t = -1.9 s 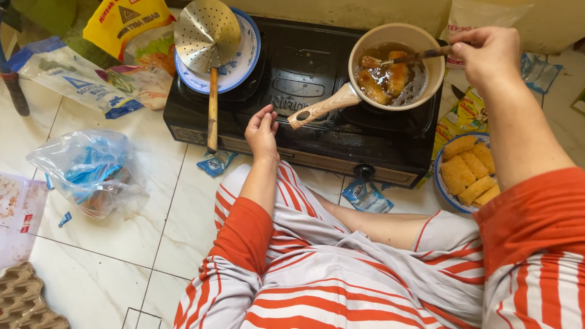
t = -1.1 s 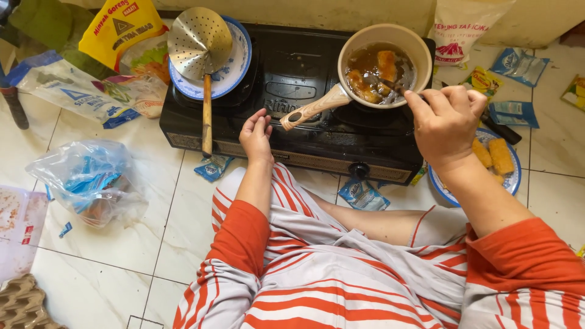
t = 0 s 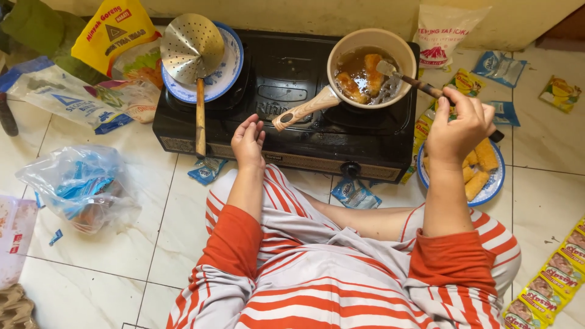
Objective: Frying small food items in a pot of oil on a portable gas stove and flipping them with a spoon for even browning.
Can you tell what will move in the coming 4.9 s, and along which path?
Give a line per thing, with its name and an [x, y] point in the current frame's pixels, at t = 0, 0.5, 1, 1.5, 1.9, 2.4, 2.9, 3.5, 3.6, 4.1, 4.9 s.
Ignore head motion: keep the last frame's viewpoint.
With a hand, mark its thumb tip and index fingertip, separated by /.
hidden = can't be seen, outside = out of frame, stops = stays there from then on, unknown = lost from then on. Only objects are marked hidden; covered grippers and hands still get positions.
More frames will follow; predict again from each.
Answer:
metal spoon with dark wooden handle: [419, 85] [399, 93] [400, 95] [407, 88] [410, 76] [404, 88] [406, 92] [420, 98] [418, 96] [404, 110] [415, 92]
golden breaded roll: [374, 71] [374, 71] [375, 68] [375, 61] [368, 57] [364, 58] stops
left hand: [253, 124]/[254, 116] [252, 124]/[254, 116] [252, 124]/[253, 117] [252, 125]/[253, 116] [252, 124]/[254, 116] [252, 125]/[254, 116] [251, 126]/[254, 118] [248, 128]/[250, 120] [247, 128]/[251, 120] [244, 129]/[245, 118] [244, 91]/[244, 74]
right hand: [443, 100]/[443, 90] [414, 103]/[416, 95] [415, 104]/[413, 98] [423, 97]/[420, 93] [421, 87]/[417, 80] [408, 98]/[417, 89] [415, 99]/[423, 91] [438, 110]/[440, 100] [434, 111]/[435, 100] [425, 126]/[427, 117] [427, 93]/[432, 79]

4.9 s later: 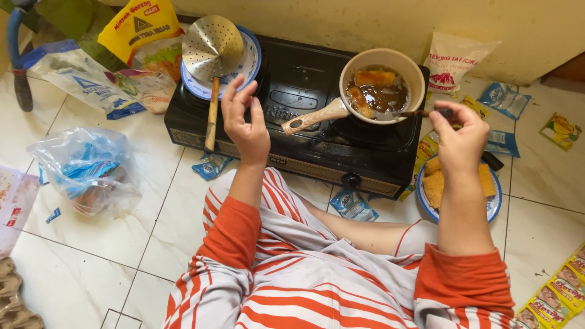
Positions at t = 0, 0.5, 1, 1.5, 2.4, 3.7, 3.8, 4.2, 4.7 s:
metal spoon with dark wooden handle: [419, 113] [429, 74] [425, 69] [431, 74] [416, 42] [418, 64] [419, 66] [421, 72] [422, 78]
left hand: [255, 97]/[256, 81] [250, 81]/[251, 66] [258, 81]/[260, 68] [261, 84]/[263, 72] [266, 82]/[269, 71] [268, 84]/[272, 73] stops
right hand: [430, 116]/[436, 103] [434, 80]/[438, 70] [435, 70]/[435, 64] [449, 74]/[450, 62] [429, 32]/[422, 20] [430, 40]/[425, 36] [432, 41]/[428, 38] [436, 49]/[430, 45] [436, 56]/[431, 54]

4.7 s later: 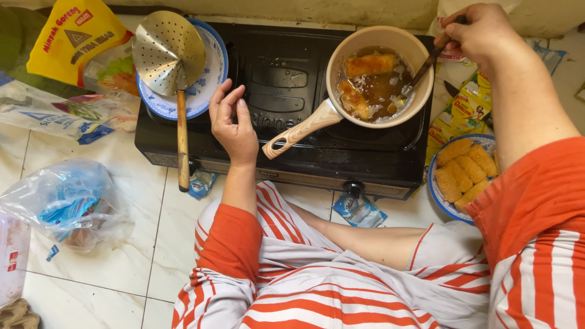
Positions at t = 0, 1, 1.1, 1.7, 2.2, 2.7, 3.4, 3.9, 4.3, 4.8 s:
metal spoon with dark wooden handle: [431, 58] [403, 57] [398, 51] [417, 88] [425, 89] [418, 96] [432, 94] [424, 80] [424, 90] [431, 94]
left hand: [242, 102]/[245, 89] [241, 106]/[243, 93] [240, 106]/[242, 94] [236, 124]/[237, 112] [233, 132]/[236, 121] [237, 129]/[239, 118] [238, 130]/[241, 119] [240, 130]/[242, 119] [238, 128]/[241, 116] [243, 129]/[244, 118]
right hand: [448, 28]/[441, 26] [433, 21]/[428, 15] [426, 20]/[421, 9] [433, 99]/[435, 83] [453, 89]/[456, 75] [450, 82]/[454, 65] [466, 83]/[473, 72] [433, 99]/[435, 85] [442, 93]/[440, 82] [461, 89]/[461, 72]

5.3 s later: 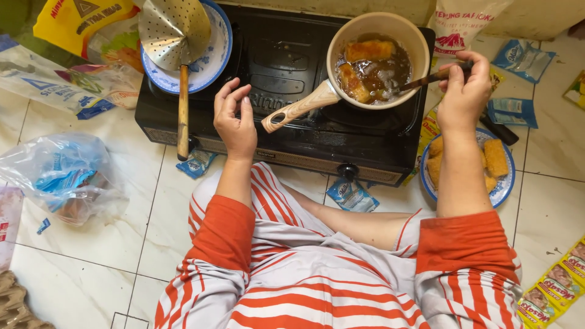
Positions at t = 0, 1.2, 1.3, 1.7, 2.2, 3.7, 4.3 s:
metal spoon with dark wooden handle: [428, 80] [402, 71] [388, 80] [356, 83] [366, 92] [387, 93] [412, 87]
golden breaded roll: [354, 83] [354, 83] [354, 83] [352, 89] [364, 96] [376, 91] [391, 74]
right hand: [455, 68]/[458, 53] [412, 77]/[412, 68] [394, 85]/[391, 78] [371, 99]/[362, 99] [390, 100]/[376, 101] [402, 100]/[388, 88] [433, 86]/[419, 74]

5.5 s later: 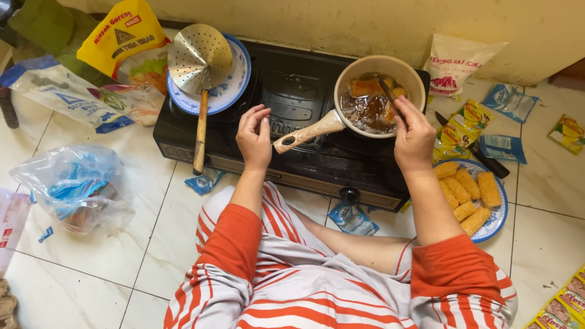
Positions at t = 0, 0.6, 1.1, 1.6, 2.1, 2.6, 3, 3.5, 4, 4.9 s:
metal spoon with dark wooden handle: [390, 97] [389, 108] [418, 104] [413, 129] [415, 127] [419, 122] [412, 117] [385, 113] [428, 99] [411, 111]
golden breaded roll: [367, 88] [369, 97] [364, 102] stops
right hand: [395, 114]/[395, 99] [401, 123]/[396, 112] [439, 127]/[433, 109] [434, 141]/[426, 126] [432, 139]/[425, 125] [438, 137]/[430, 121] [430, 134]/[423, 117] [394, 128]/[388, 116] [444, 123]/[446, 107] [416, 121]/[419, 115]

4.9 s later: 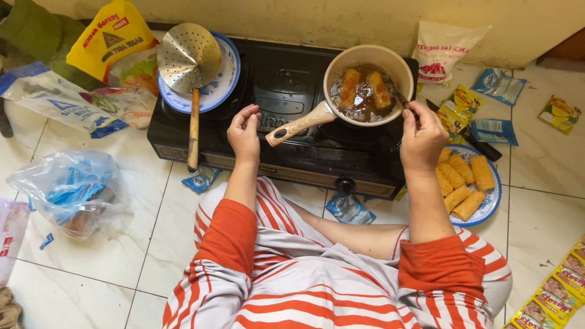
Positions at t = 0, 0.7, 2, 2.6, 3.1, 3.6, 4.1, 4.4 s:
metal spoon with dark wooden handle: [401, 100] [434, 89] [394, 110] [395, 113] [429, 107] [404, 132] [393, 141] [396, 143]
left hand: [254, 117]/[257, 108] [252, 117]/[254, 108] [255, 119]/[257, 108] [255, 119]/[258, 109] [251, 122]/[253, 112] [251, 141]/[255, 130] [245, 154]/[243, 139] [247, 153]/[246, 140]
right hand: [407, 109]/[410, 103] [439, 108]/[448, 100] [409, 116]/[413, 110] [408, 117]/[411, 112] [448, 121]/[457, 113] [417, 162]/[419, 148] [402, 168]/[403, 153] [405, 169]/[406, 154]

